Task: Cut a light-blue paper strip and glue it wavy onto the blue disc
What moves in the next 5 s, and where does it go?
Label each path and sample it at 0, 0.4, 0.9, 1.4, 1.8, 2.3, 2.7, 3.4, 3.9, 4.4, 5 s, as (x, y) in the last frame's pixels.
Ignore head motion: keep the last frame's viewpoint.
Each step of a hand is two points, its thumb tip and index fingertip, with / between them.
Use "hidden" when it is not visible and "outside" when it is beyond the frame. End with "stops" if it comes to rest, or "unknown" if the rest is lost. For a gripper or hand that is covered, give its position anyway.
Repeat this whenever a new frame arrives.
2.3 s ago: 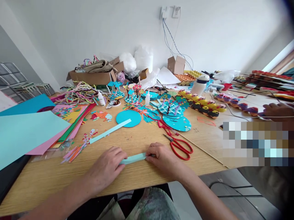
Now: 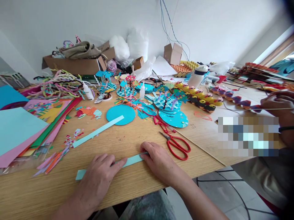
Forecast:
left hand: (113, 165)/(126, 159) (114, 165)/(126, 159) (113, 165)/(129, 160) (114, 166)/(128, 159) (114, 167)/(128, 159) (112, 165)/(128, 160) (111, 165)/(125, 159) (117, 174)/(126, 164) (118, 174)/(126, 166) (102, 183)/(110, 175) (102, 183)/(109, 174)
right hand: (143, 155)/(141, 155) (143, 155)/(141, 155) (145, 152)/(143, 153) (135, 173)/(129, 166) (128, 187)/(126, 166) (149, 171)/(145, 161) (135, 177)/(131, 162) (133, 180)/(128, 166) (131, 181)/(128, 167) (131, 182)/(128, 167) (128, 183)/(126, 166)

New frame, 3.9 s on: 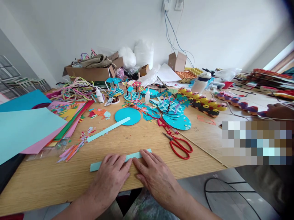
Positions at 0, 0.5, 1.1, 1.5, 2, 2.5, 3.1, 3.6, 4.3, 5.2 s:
light-blue paper strip: (122, 159) (121, 160) (121, 160) (121, 160) (120, 161) (121, 160) (124, 138) (116, 157) (114, 169) (111, 157)
left hand: (125, 167)/(132, 161) (112, 172)/(118, 167) (111, 173)/(117, 166) (101, 179)/(107, 170) (88, 186)/(96, 173) (104, 167)/(108, 161) (82, 134)/(83, 125) (116, 136)/(118, 141) (122, 145)/(120, 156) (108, 157)/(100, 167)
right hand: (137, 174)/(133, 161) (136, 175)/(134, 161) (134, 175)/(132, 160) (146, 170)/(143, 157) (151, 166)/(149, 154) (141, 157)/(139, 153) (138, 154)/(144, 157) (122, 157)/(128, 159) (117, 137)/(124, 145) (138, 134)/(137, 131)

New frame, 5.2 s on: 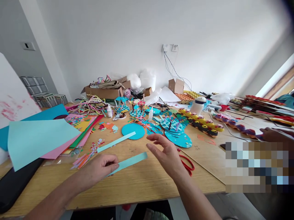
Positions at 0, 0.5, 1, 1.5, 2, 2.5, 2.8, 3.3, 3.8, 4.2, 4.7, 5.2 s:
light-blue paper strip: (122, 165) (127, 163) (136, 149) (133, 165) (135, 171) (129, 174) (128, 175) (126, 177) (127, 176) (131, 177) stops
left hand: (119, 164)/(112, 173) (116, 159)/(109, 167) (114, 143)/(119, 142) (134, 148)/(132, 151) (128, 145)/(120, 134) (123, 146)/(120, 149) (121, 146)/(117, 148) (120, 144)/(116, 148) (121, 143)/(115, 143) (126, 148)/(124, 150) (127, 149)/(125, 151) (118, 140)/(122, 148)
right hand: (146, 145)/(145, 142) (145, 162)/(145, 169) (142, 156)/(145, 163) (128, 159)/(131, 166) (128, 157)/(130, 166) (123, 160)/(124, 169) (122, 153)/(122, 165) (121, 150)/(122, 161) (123, 149)/(123, 158) (124, 152)/(124, 161) (124, 153)/(127, 162) (124, 155)/(126, 164)

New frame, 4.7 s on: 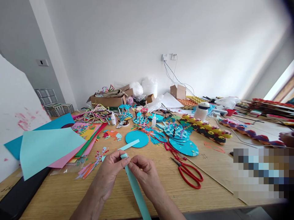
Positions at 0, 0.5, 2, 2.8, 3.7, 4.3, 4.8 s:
light-blue paper strip: (136, 188) (136, 189) (124, 162) (123, 151) (119, 146) (117, 133) (136, 136)
red-handled scissors: (187, 171) (187, 171) (187, 171) (187, 171) (187, 171) (186, 174) (163, 151)
left hand: (131, 158)/(129, 160) (123, 148)/(126, 157) (114, 133)/(111, 135) (128, 147)/(126, 151) (140, 158)/(136, 163) (137, 142)/(134, 143) (149, 147)/(146, 150)
right hand: (129, 162)/(131, 172) (129, 164)/(131, 174) (134, 175)/(138, 182) (139, 173)/(143, 179) (160, 174)/(158, 178) (193, 178)/(185, 174) (151, 153)/(152, 158)

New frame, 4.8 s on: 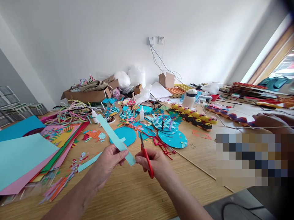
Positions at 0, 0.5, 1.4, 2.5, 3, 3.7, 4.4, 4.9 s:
light-blue paper strip: (115, 139) (114, 142) (99, 146) (91, 153) (94, 152) (96, 153) (99, 156) (98, 161)
red-handled scissors: (146, 156) (134, 161) (119, 170) (121, 186) (112, 214) (112, 215) (115, 212) (116, 216)
left hand: (130, 151)/(128, 154) (125, 151)/(119, 160) (109, 151)/(108, 158) (99, 157)/(98, 158) (102, 157)/(102, 157) (105, 157)/(104, 159) (108, 163)/(107, 164) (109, 172)/(106, 171)
right hand: (134, 159)/(136, 163) (121, 162)/(128, 167) (106, 171)/(113, 173) (117, 176)/(124, 181) (110, 194)/outside (110, 193)/(98, 219) (115, 188)/(101, 214) (114, 191)/(101, 217)

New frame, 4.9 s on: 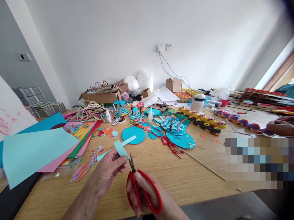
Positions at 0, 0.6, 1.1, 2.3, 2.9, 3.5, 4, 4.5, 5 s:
light-blue paper strip: (120, 149) (123, 151) (124, 152) (126, 153) (125, 152) (126, 156) (126, 158) stops
red-handled scissors: (141, 185) (141, 189) (143, 191) (143, 197) (143, 198) (145, 196) (145, 192) stops
left hand: (129, 157)/(127, 157) (132, 161)/(129, 159) (132, 161)/(130, 160) (130, 158)/(130, 163) (129, 158)/(128, 158) (132, 164)/(131, 166) (133, 166)/(133, 169) stops
right hand: (136, 171)/(125, 191) (138, 172)/(127, 196) (139, 174)/(130, 200) (138, 182)/(133, 205) (137, 186)/(132, 206) (139, 182)/(133, 204) (140, 176)/(129, 199) (140, 176)/(132, 201) (139, 178)/(133, 203)

